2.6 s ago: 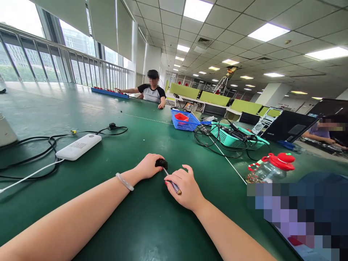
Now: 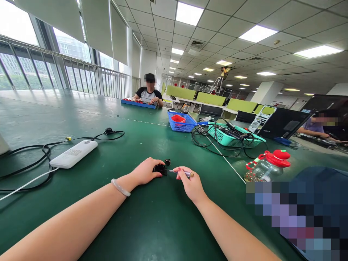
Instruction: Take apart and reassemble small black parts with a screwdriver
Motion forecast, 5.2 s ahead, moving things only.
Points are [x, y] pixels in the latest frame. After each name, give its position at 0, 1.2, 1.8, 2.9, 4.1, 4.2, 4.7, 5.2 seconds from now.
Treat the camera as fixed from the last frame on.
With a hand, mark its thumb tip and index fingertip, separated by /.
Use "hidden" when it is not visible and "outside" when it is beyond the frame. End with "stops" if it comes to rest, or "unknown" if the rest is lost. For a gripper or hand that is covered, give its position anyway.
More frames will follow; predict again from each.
small silver screwdriver: [182, 173] [182, 175] [175, 180] [183, 172] [180, 169] [179, 169] [178, 172] [180, 170]
left hand: [161, 174]/[165, 164] [163, 177]/[166, 165] [165, 182]/[168, 167] [164, 169]/[169, 161] [158, 168]/[162, 164] [158, 168]/[160, 163] [164, 171]/[163, 159] [165, 171]/[165, 163]
right hand: [179, 168]/[173, 171] [179, 172]/[179, 174] [171, 179]/[170, 181] [178, 171]/[175, 172] [178, 170]/[174, 167] [177, 170]/[173, 167] [176, 171]/[171, 170] [178, 168]/[173, 169]

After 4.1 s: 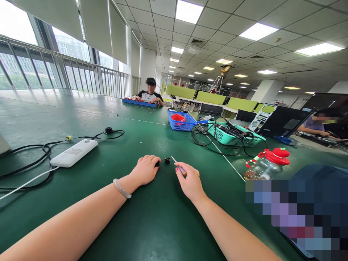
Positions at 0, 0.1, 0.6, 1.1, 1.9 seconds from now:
small black insert: [167, 160] [167, 160] [161, 162] [163, 166] [163, 166]
left hand: [158, 167]/[161, 163] [157, 167]/[160, 162] [164, 170]/[163, 158] [165, 170]/[165, 162] [168, 170]/[163, 164]

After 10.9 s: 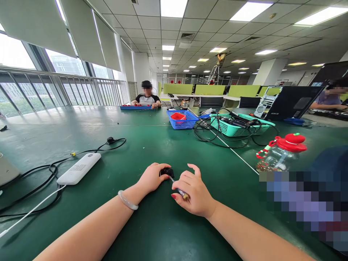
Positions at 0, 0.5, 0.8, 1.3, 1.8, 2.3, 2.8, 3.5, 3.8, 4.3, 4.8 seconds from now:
small silver screwdriver: [181, 191] [179, 194] [174, 198] [177, 195] [177, 194] [177, 195] [178, 194] [178, 188] [181, 185] [191, 166] [186, 176]
right hand: [173, 192]/[175, 192] [172, 193]/[174, 194] [169, 199]/[173, 200] [171, 191]/[175, 196] [172, 190]/[174, 195] [172, 192]/[175, 197] [173, 190]/[175, 196] [174, 187]/[176, 192] [176, 181]/[175, 185] [186, 164]/[185, 165] [184, 173]/[180, 178]

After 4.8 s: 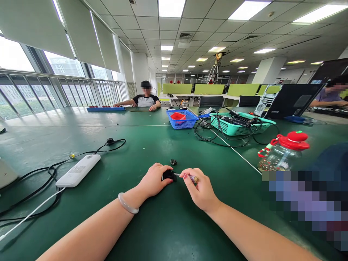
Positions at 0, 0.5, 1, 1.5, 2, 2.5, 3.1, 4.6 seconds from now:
small silver screwdriver: [187, 177] [193, 172] [190, 172] [191, 174] [190, 180] [186, 185] [187, 186] [189, 167]
left hand: [172, 180]/[173, 170] [172, 181]/[174, 171] [173, 181]/[174, 170] [172, 181]/[173, 169] [172, 181]/[173, 169] [174, 184]/[175, 170] [174, 183]/[175, 171] [163, 168]/[164, 165]
right hand: [186, 174]/[181, 179] [193, 166]/[187, 175] [189, 165]/[186, 175] [190, 168]/[187, 179] [189, 177]/[186, 187] [184, 183]/[181, 192] [183, 184]/[180, 191] [187, 167]/[183, 166]

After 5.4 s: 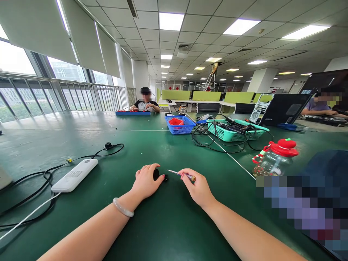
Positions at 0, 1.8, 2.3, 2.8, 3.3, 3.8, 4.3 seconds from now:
small silver screwdriver: [184, 175] [191, 170] stops
black plastic housing: [157, 174] hidden hidden [47, 221] stops
right hand: [182, 173]/[178, 175] [189, 169]/[185, 170] [190, 169]/[185, 170] stops

